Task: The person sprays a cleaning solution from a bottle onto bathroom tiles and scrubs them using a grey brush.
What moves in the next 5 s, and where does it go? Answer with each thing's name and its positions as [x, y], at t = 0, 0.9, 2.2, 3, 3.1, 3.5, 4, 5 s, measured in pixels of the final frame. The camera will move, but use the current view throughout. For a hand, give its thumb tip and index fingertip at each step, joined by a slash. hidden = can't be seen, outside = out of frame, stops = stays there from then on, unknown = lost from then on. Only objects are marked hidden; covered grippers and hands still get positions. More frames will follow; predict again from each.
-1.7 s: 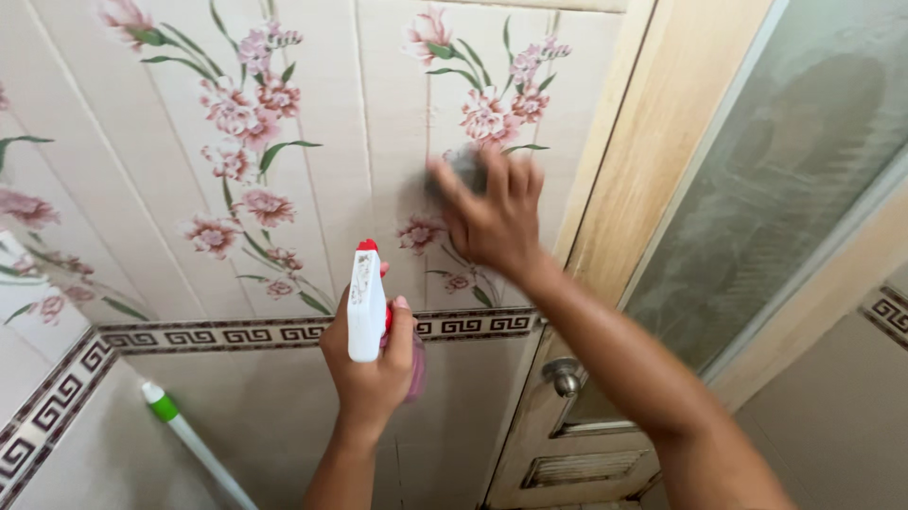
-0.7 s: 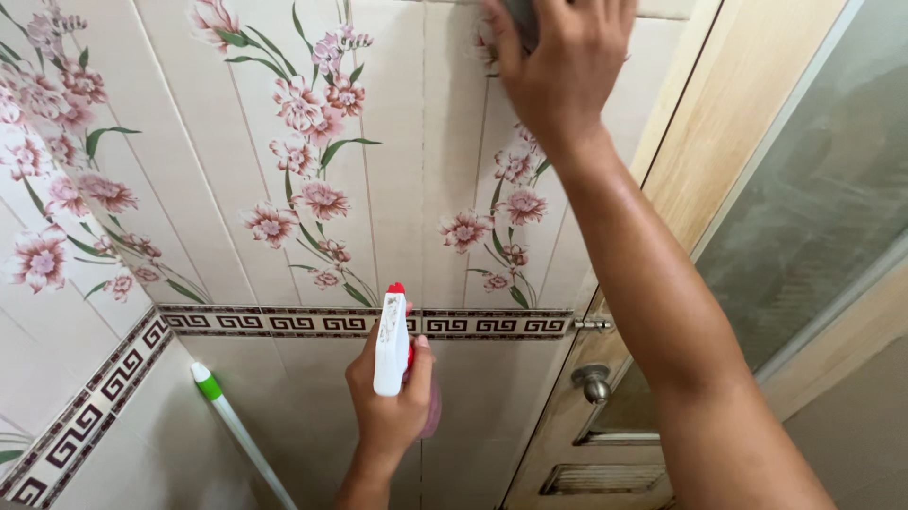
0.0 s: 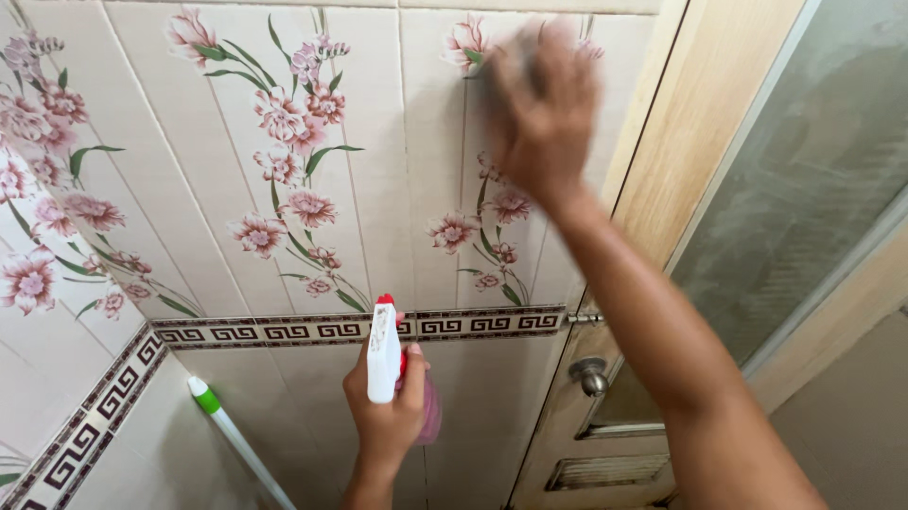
pink spray bottle with white and red trigger head: [384, 361] [449, 368] [629, 216] [605, 238] [602, 239] [594, 238] [572, 253] [607, 231]
grey scrub brush: [516, 68] [584, 156] [585, 313] [616, 199] [620, 187] [646, 92] [727, 12] outside
left hand: [414, 347]/[400, 315] [472, 360]/[461, 331] [649, 218]/[639, 174] [632, 225]/[626, 182] [630, 226]/[624, 183] [624, 226]/[619, 182] [604, 242]/[596, 199] [639, 224]/[634, 180]
right hand: [497, 102]/[502, 66] [551, 178]/[565, 157] [569, 321]/[566, 313] unknown

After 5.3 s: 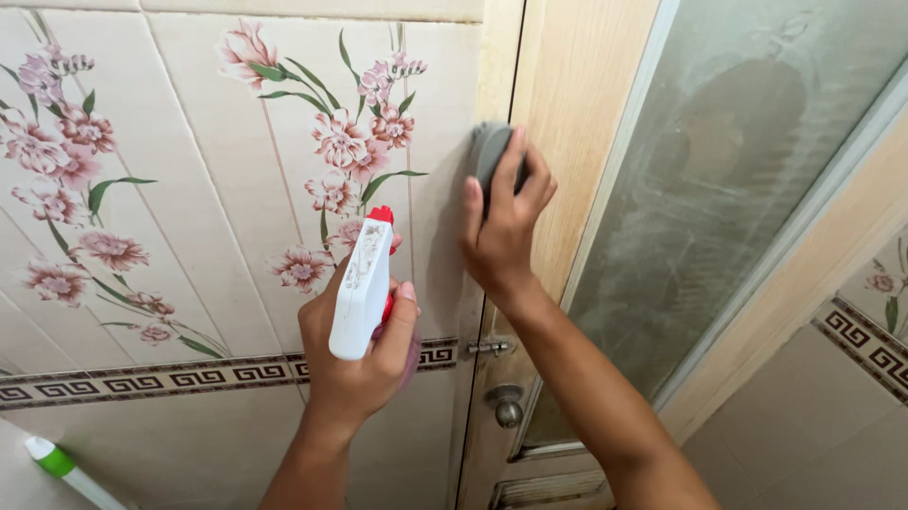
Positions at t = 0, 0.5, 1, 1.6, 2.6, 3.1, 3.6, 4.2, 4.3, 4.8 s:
pink spray bottle with white and red trigger head: [362, 297] [322, 317] [236, 353] [185, 408] [94, 477] [105, 462] [154, 482] [164, 486] [156, 475] [58, 509]
grey scrub brush: [497, 159] [443, 2] [401, 182] [257, 222] [259, 71] [236, 319] [173, 278] [265, 405] [273, 405] [174, 404]
left hand: [404, 284]/[393, 237] [365, 301]/[354, 253] [285, 339]/[275, 287] [237, 392]/[231, 341] [152, 452]/[139, 409] [161, 438]/[149, 402] [198, 455]/[175, 421] [198, 456]/[180, 434] [187, 450]/[170, 426] [97, 482]/[82, 449]
right hand: [470, 178]/[512, 130] [420, 5]/outside [388, 199]/[404, 150] [273, 230]/[230, 196] [263, 88]/[219, 51] [253, 349]/[179, 345] [190, 296]/[129, 291] [277, 439]/[244, 432] [280, 440]/[247, 436] [195, 421]/[133, 414]

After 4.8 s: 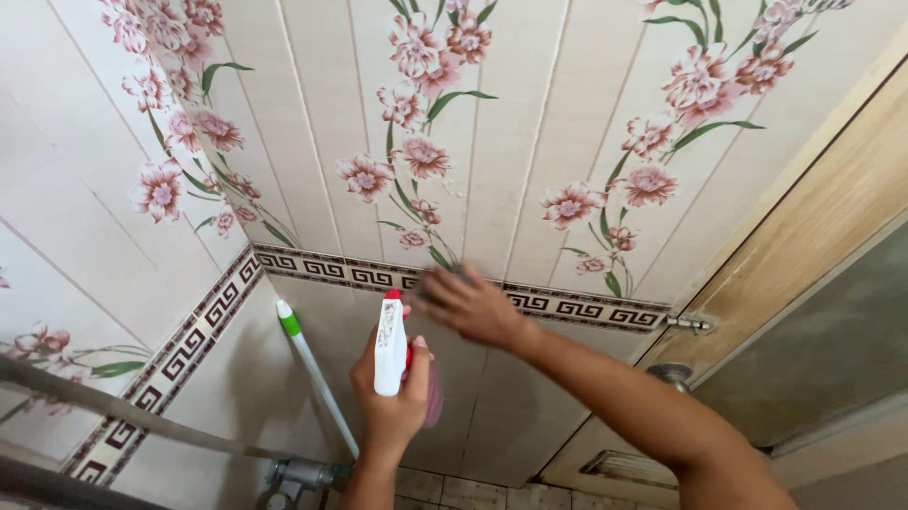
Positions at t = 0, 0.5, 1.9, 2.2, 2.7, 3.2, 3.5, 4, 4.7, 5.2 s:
pink spray bottle with white and red trigger head: [392, 353] [352, 356] [360, 376] [354, 385] [360, 392] [373, 401] [399, 404] [430, 436] [420, 463] [437, 459]
grey scrub brush: [437, 290] [410, 257] [473, 226] [429, 340] [455, 271] [442, 284] [455, 285] [448, 349] [449, 378] [441, 360]
left hand: [418, 341]/[409, 310] [380, 347]/[371, 315] [385, 372]/[381, 345] [379, 381]/[374, 351] [383, 385]/[378, 358] [396, 393]/[389, 366] [420, 396]/[410, 371] [449, 425]/[433, 399] [439, 446]/[417, 422] [454, 444]/[433, 419]
right hand: [447, 310]/[410, 289] [426, 272]/[387, 250] [463, 246]/[460, 226] [446, 351]/[405, 340] [452, 281]/[445, 273] [448, 292]/[433, 280] [456, 296]/[442, 286] [460, 360]/[433, 350] [461, 397]/[438, 386] [453, 376]/[428, 367]

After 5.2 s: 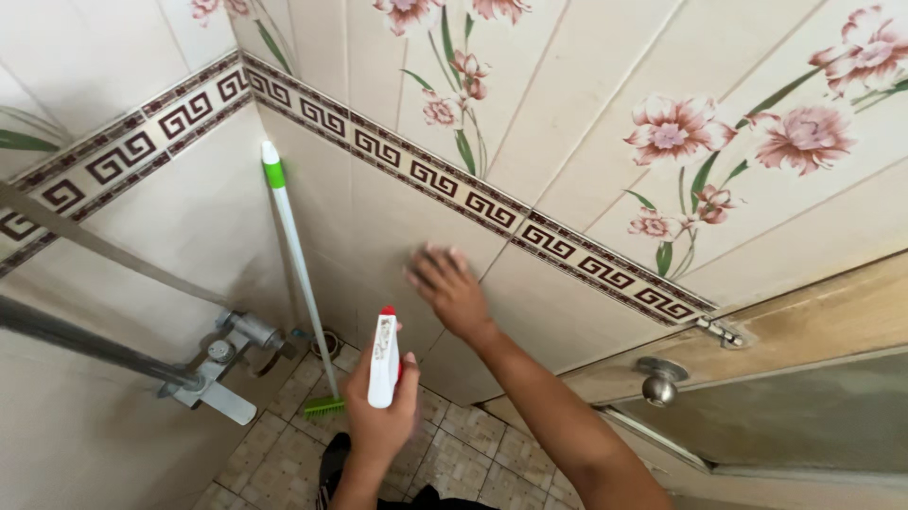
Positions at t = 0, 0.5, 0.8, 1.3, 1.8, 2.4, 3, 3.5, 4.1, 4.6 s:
pink spray bottle with white and red trigger head: [384, 367] [367, 374] [383, 352] [404, 347] [394, 368] [376, 358] [384, 349] [404, 347] [414, 348] [399, 344]
grey scrub brush: [427, 266] [437, 283] [525, 203] [452, 298] [432, 372] [516, 275] [464, 275] [452, 321] [512, 269] [447, 316]
left hand: [408, 359]/[395, 325] [390, 365]/[376, 332] [409, 351]/[400, 317] [424, 353]/[430, 321] [406, 377]/[419, 344] [392, 365]/[398, 328] [400, 352]/[402, 320] [417, 352]/[421, 319] [428, 356]/[433, 327] [415, 351]/[419, 322]
right hand: [434, 287]/[410, 267] [441, 307]/[424, 290] [511, 227]/[514, 205] [457, 315]/[442, 284] [421, 377]/[449, 356] [496, 284]/[530, 273] [467, 291]/[463, 272] [458, 335]/[438, 316] [495, 281]/[505, 274] [453, 332]/[434, 309]

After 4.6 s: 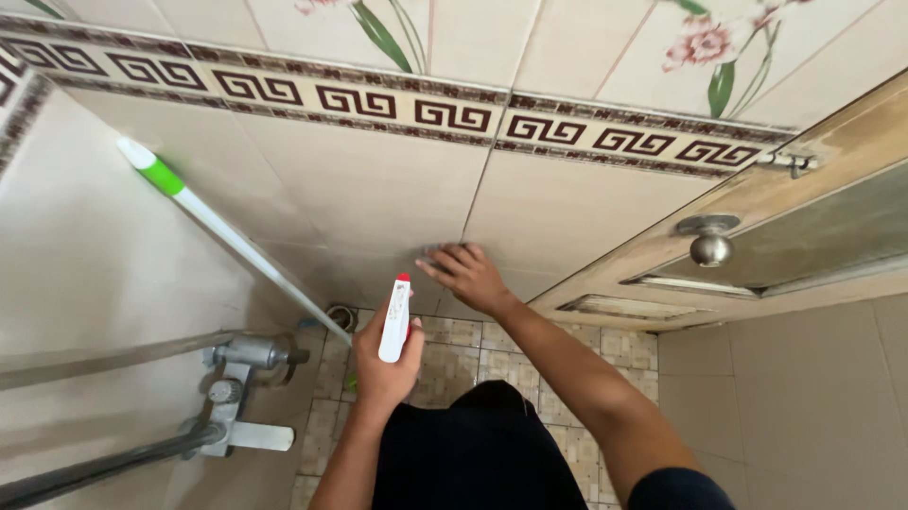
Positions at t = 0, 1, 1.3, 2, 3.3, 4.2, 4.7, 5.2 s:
pink spray bottle with white and red trigger head: [394, 326] [230, 355] [244, 330] [73, 296] outside outside outside [36, 324]
grey scrub brush: [437, 259] [305, 130] outside [401, 202] hidden hidden [312, 116] outside
left hand: [416, 324]/[405, 290] [282, 339]/[265, 287] [300, 316]/[287, 258] [167, 242]/[127, 133] outside outside [84, 320]/[34, 200] [172, 274]/[128, 103]
right hand: [451, 272]/[418, 258] [346, 157]/[297, 128] [355, 19]/outside [403, 244]/[369, 225] unknown

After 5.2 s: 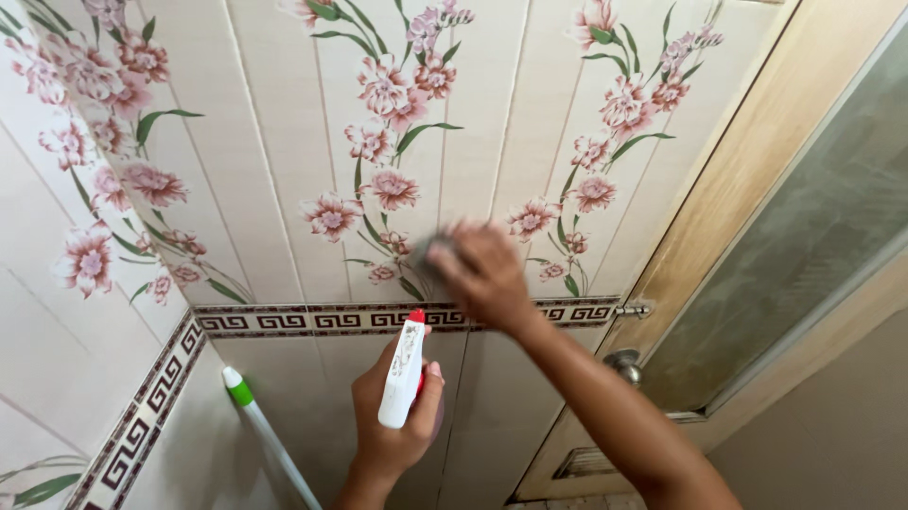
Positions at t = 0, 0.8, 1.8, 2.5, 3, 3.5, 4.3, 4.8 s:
pink spray bottle with white and red trigger head: [402, 381] [308, 272] [185, 376] [290, 352] [317, 339] [313, 365] [210, 426] [223, 466]
grey scrub brush: [434, 258] [400, 253] [216, 9] [400, 115] [396, 262] [520, 64] [316, 318] [154, 94]
left hand: [431, 363]/[425, 327] [348, 250]/[329, 211] [231, 356]/[204, 312] [322, 341]/[309, 299] [350, 334]/[340, 296] [345, 355]/[336, 321] [243, 396]/[220, 365] [252, 437]/[230, 404]
right hand: [441, 274]/[434, 249] [408, 274]/[374, 250] [263, 54]/outside [435, 134]/[399, 84] [401, 285]/[374, 252] [494, 84]/[529, 36] [332, 351]/[283, 338] [176, 144]/[124, 81]

